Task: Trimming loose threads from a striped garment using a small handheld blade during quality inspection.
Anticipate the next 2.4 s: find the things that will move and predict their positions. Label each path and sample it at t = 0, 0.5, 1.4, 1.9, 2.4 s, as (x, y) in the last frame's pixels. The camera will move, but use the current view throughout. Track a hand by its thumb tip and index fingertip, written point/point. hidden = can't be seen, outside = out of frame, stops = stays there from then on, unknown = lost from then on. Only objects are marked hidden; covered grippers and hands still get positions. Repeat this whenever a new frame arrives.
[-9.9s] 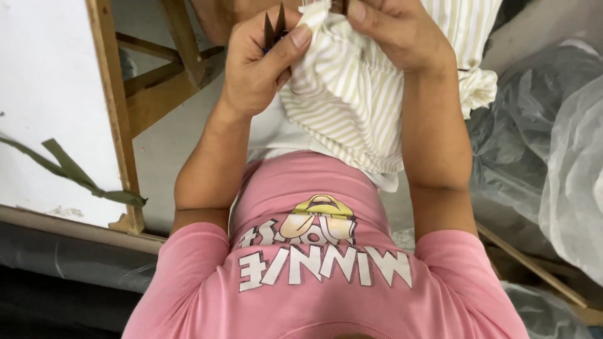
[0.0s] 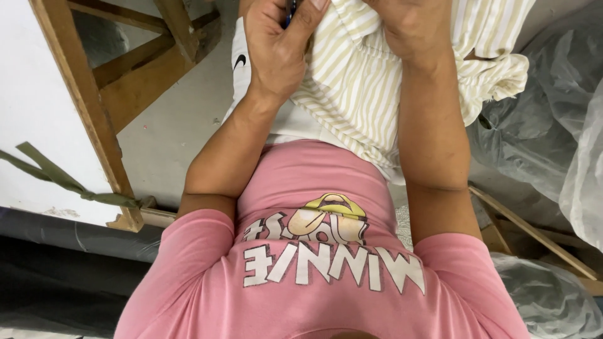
beige and white striped garment: (363, 80) (359, 81) (366, 178) (434, 162) (419, 104)
small blue-handled thread snips: (290, 9) (282, 10) (293, 127) (339, 63) outside
left hand: outside/(314, 21) outside/(295, 24) (322, 142)/(334, 124) (401, 53)/(361, 88) outside/(359, 8)

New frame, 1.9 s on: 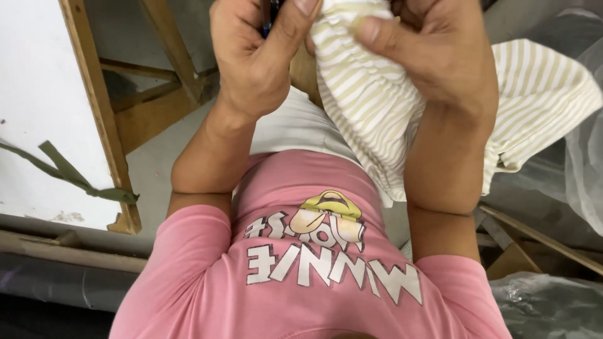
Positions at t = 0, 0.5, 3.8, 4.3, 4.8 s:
beige and white striped garment: (377, 104) (373, 81) hidden (365, 96) (367, 96)
small blue-handled thread snips: (271, 13) outside (312, 39) stops
left hand: outside/(298, 41) outside/(307, 8) (317, 42)/(312, 11) (321, 41)/(318, 9) (325, 44)/(322, 9)
right hand: (356, 26)/(378, 9) (351, 2)/outside unknown

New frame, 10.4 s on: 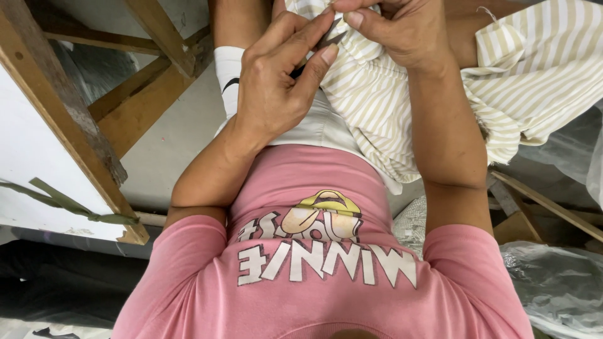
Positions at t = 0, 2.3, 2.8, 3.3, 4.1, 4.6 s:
beige and white striped garment: (380, 99) (362, 103) (361, 108) (354, 115) (362, 115) (367, 116)
small blue-handled thread snips: (322, 42) (268, 42) (270, 62) (279, 57) (284, 36) (305, 50)
left hand: (330, 48)/(329, 10) (297, 23)/(298, 39) (306, 52)/(308, 46) (306, 56)/(298, 60) (300, 46)/(304, 51) (311, 69)/(313, 70)

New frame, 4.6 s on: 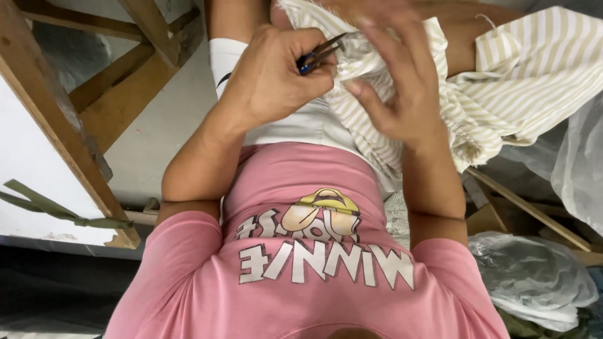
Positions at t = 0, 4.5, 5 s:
beige and white striped garment: (377, 122) (383, 102) (383, 102)
small blue-handled thread snips: (318, 53) (344, 38) (346, 37)
left hand: (323, 73)/(324, 73) (370, 47)/(370, 1) (367, 45)/(365, 6)
right hand: (348, 79)/(362, 23) outside/(391, 11) unknown

